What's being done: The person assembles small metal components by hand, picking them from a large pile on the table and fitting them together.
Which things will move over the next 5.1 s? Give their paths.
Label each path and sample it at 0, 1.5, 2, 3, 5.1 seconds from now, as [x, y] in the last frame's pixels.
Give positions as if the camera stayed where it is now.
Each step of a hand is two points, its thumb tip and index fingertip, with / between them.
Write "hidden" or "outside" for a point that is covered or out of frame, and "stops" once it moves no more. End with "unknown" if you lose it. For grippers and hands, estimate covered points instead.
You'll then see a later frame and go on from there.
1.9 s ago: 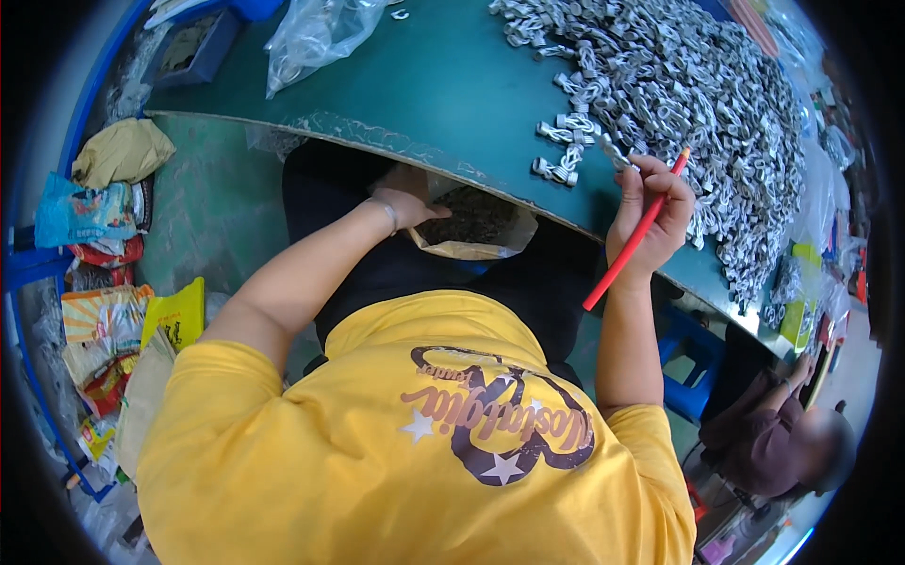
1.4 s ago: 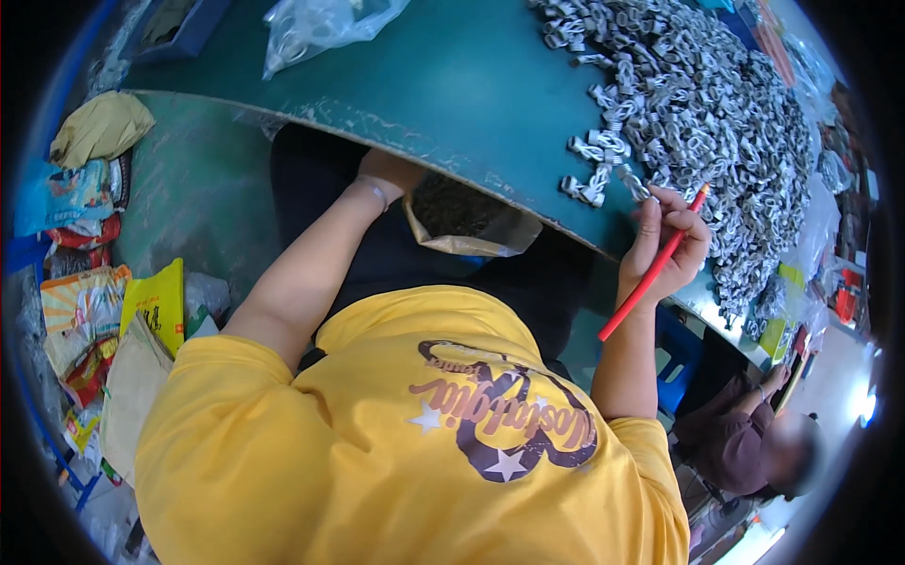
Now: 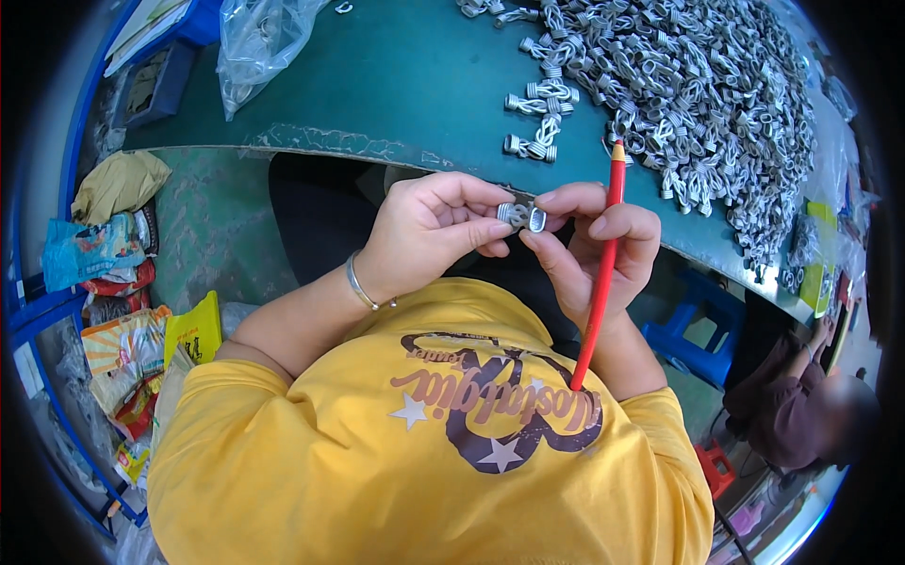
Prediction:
red pencil: [607, 266] [619, 218] [615, 220] [621, 216] [595, 259]
silver twisted metal part: [547, 130] [572, 132] [567, 136] [567, 138] hidden
silver twisted metal part: [530, 148] [530, 148] [530, 148] [530, 148] [511, 202]
left hand: [497, 217]/[508, 198] [619, 503]/[614, 482] [627, 500]/[634, 491] [672, 471]/[678, 457] [485, 216]/[489, 185]
right hand: [526, 235]/[595, 222] [584, 159]/[619, 165] [579, 162]/[613, 167] [591, 156]/[624, 160] [534, 214]/[573, 211]

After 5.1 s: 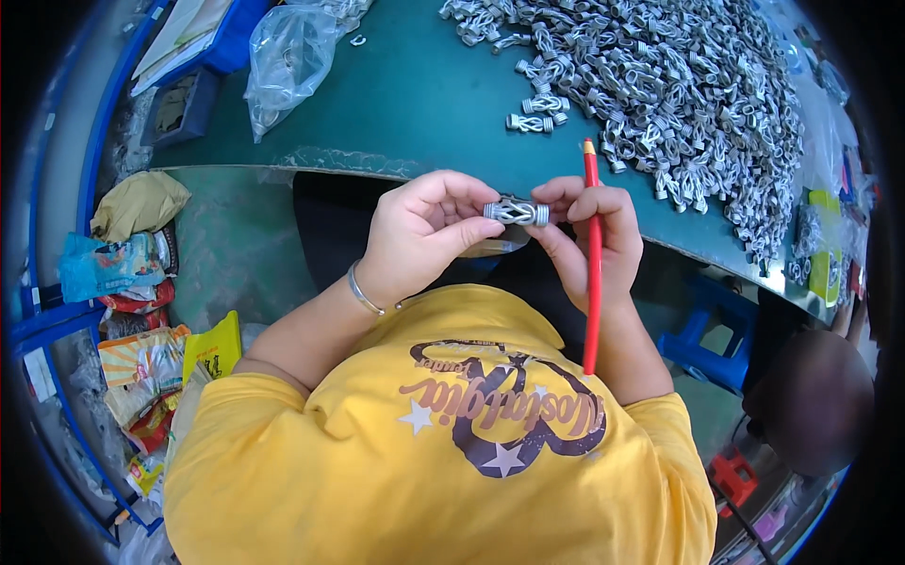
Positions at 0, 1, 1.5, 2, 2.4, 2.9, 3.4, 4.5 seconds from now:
red pencil: [594, 257] [593, 261] [568, 181] [565, 192] [566, 197] [570, 194] [572, 192] [558, 182]
heap of silver metal parts: [672, 92] [672, 92] [672, 92] [672, 92] [672, 92] [672, 92] [672, 92] [651, 55]
silver twisted metal part: [516, 212] [505, 228] hidden hidden hidden hidden hidden hidden
left hand: [492, 224]/[495, 197] [481, 240]/[479, 214] [472, 124]/[478, 111] outside outside outside outside outside
right hand: [536, 220]/[570, 214] [524, 245]/[576, 221] [554, 140]/[562, 129] [541, 155]/[554, 140] [542, 159]/[555, 146] [544, 161]/[558, 147] [544, 163]/[556, 148] [536, 150]/[545, 130]

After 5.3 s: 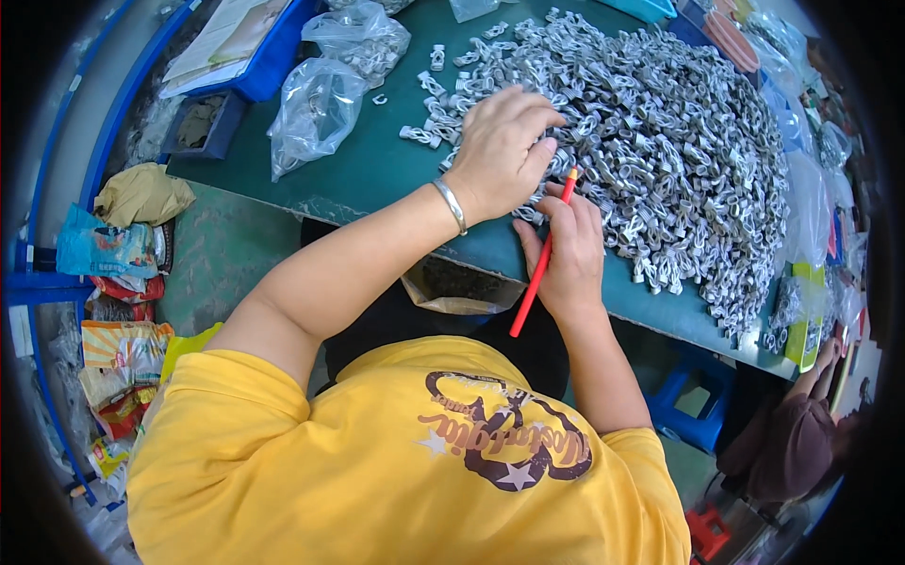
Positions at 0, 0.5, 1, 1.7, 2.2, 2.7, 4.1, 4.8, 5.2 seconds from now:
red pencil: [544, 254] [547, 261] [540, 248] [587, 269] [560, 283] [563, 293] [556, 329] [527, 351] [573, 271]
heap of silver metal parts: [643, 148] [627, 147] [638, 186] stops
silver twisted metal part: hidden hidden hidden [532, 218] [535, 222] [532, 224] [493, 286] [469, 300] hidden
left hand: [548, 141]/[556, 122] [463, 155]/[440, 135] [464, 215]/[456, 183] [450, 330]/[456, 335] [477, 307]/[478, 300] [479, 274]/[482, 253] [468, 299]/[474, 274] [464, 303]/[460, 280] [463, 299]/[472, 272]
right hand: [528, 225]/[545, 201] [533, 223]/[545, 210] [518, 210]/[533, 192] [577, 222]/[584, 213] [550, 243]/[553, 233] [544, 241]/[558, 242] [501, 303]/[540, 291] [481, 317]/[505, 314] [570, 236]/[575, 226]

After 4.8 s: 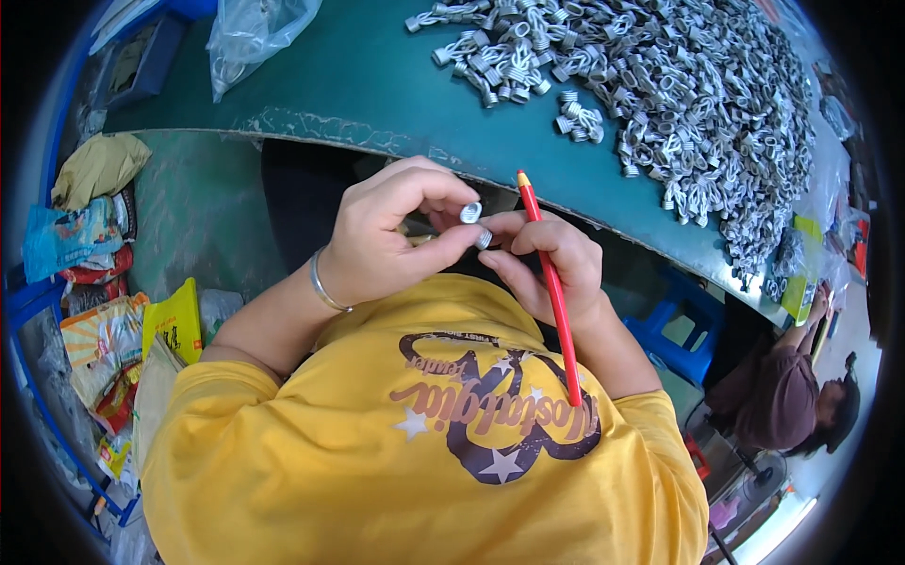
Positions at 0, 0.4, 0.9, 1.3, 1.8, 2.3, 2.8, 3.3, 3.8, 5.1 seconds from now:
red pencil: [554, 288] [600, 190] [615, 243] [607, 255] [591, 265] [620, 213] [601, 241] [609, 255] [588, 175] [560, 150]
silver twisted metal part: hidden [587, 131] [515, 189] [522, 199] [492, 217] hidden hidden hidden hidden hidden
silver twisted metal part: hidden hidden [572, 115] [572, 115] [572, 115] [569, 128] [519, 191] [511, 208] hidden hidden
left hand: [472, 229]/[468, 200] [468, 222]/[479, 189] [486, 195]/[497, 165] [487, 212]/[498, 180] [464, 231]/[472, 201] [474, 213]/[484, 172] [492, 200]/[502, 171] [474, 216]/[485, 186] [470, 229]/[487, 193] [453, 134]/[459, 116]
right hand: [493, 245]/[527, 241] [595, 148]/[607, 137] [548, 204]/[584, 190] [532, 220]/[592, 206] [538, 213]/[579, 216] [590, 158]/[610, 157] [540, 201]/[581, 191] [523, 227]/[598, 210] [571, 130]/[590, 121] [529, 106]/[538, 95]

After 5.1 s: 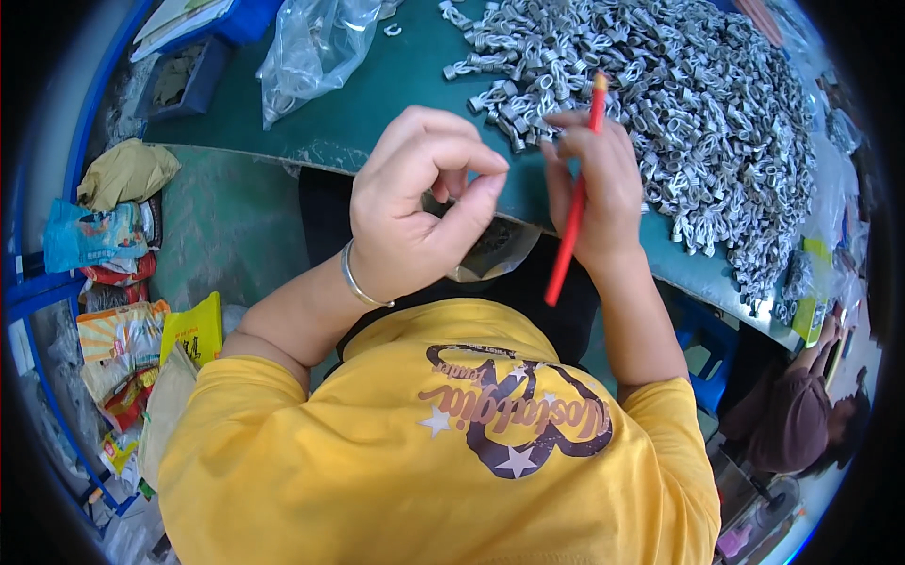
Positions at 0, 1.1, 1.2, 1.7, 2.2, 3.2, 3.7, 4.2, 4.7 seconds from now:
red pencil: [578, 192] [619, 249] [616, 255] [608, 272] [610, 289] [612, 270] [600, 258] [599, 264] [601, 247]
silver twisted metal part: hidden [561, 196] [553, 211] [553, 230] [544, 244] [518, 213] [524, 215] [539, 222] hidden
left hand: [488, 179]/[495, 165] [535, 213]/[544, 167] [531, 220]/[542, 185] [528, 244]/[538, 216] [509, 249]/[519, 226] [506, 232]/[501, 214] [496, 231]/[497, 208] [504, 224]/[510, 209] outside
right hand: [552, 152]/[560, 144] [578, 202]/[599, 196] [574, 209]/[594, 200] [560, 240]/[604, 231] [545, 262]/[609, 255] [551, 221]/[567, 230] [553, 217]/[567, 199] [559, 228]/[572, 232] [581, 196]/[585, 198]

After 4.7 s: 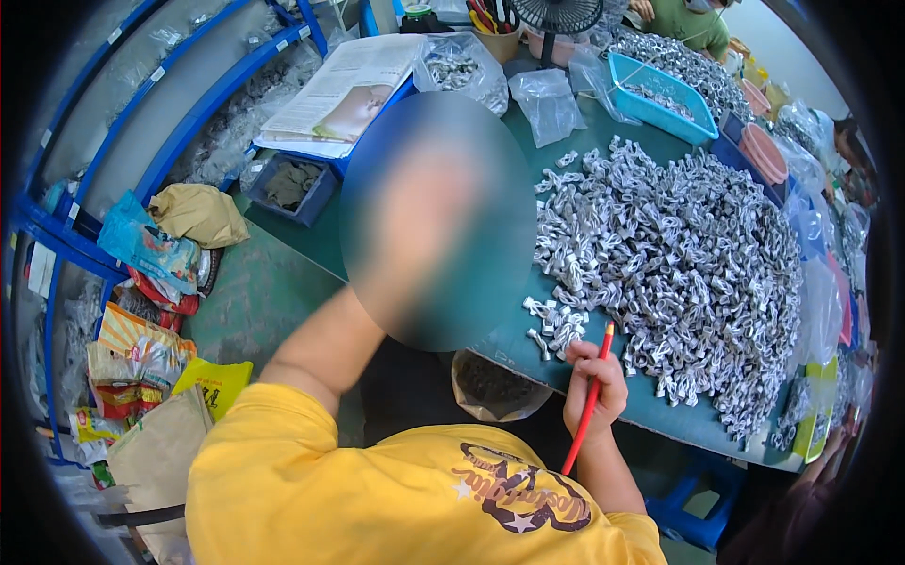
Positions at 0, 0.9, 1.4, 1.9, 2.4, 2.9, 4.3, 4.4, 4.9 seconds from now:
silver twisted metal part: [540, 343] [553, 359] [535, 355] [539, 354] [539, 353] [553, 360] hidden hidden hidden
silver twisted metal part: [511, 256] [511, 256] [511, 256] [511, 256] [511, 256] [511, 256] [511, 256] [511, 256] [516, 276]
left hand: [473, 190]/[466, 182] [528, 364]/[531, 353] [524, 355]/[524, 350] [525, 356]/[525, 352] [524, 356]/[524, 352] [534, 376]/[541, 348] [430, 81]/[428, 61] [448, 90]/[447, 71] [507, 287]/[508, 273]
right hand: [580, 361]/[581, 363] [545, 368]/[569, 362] [578, 354]/[583, 338] [555, 370]/[561, 372] [573, 365]/[573, 362] [565, 369]/[580, 368] [592, 347]/[605, 356] stops

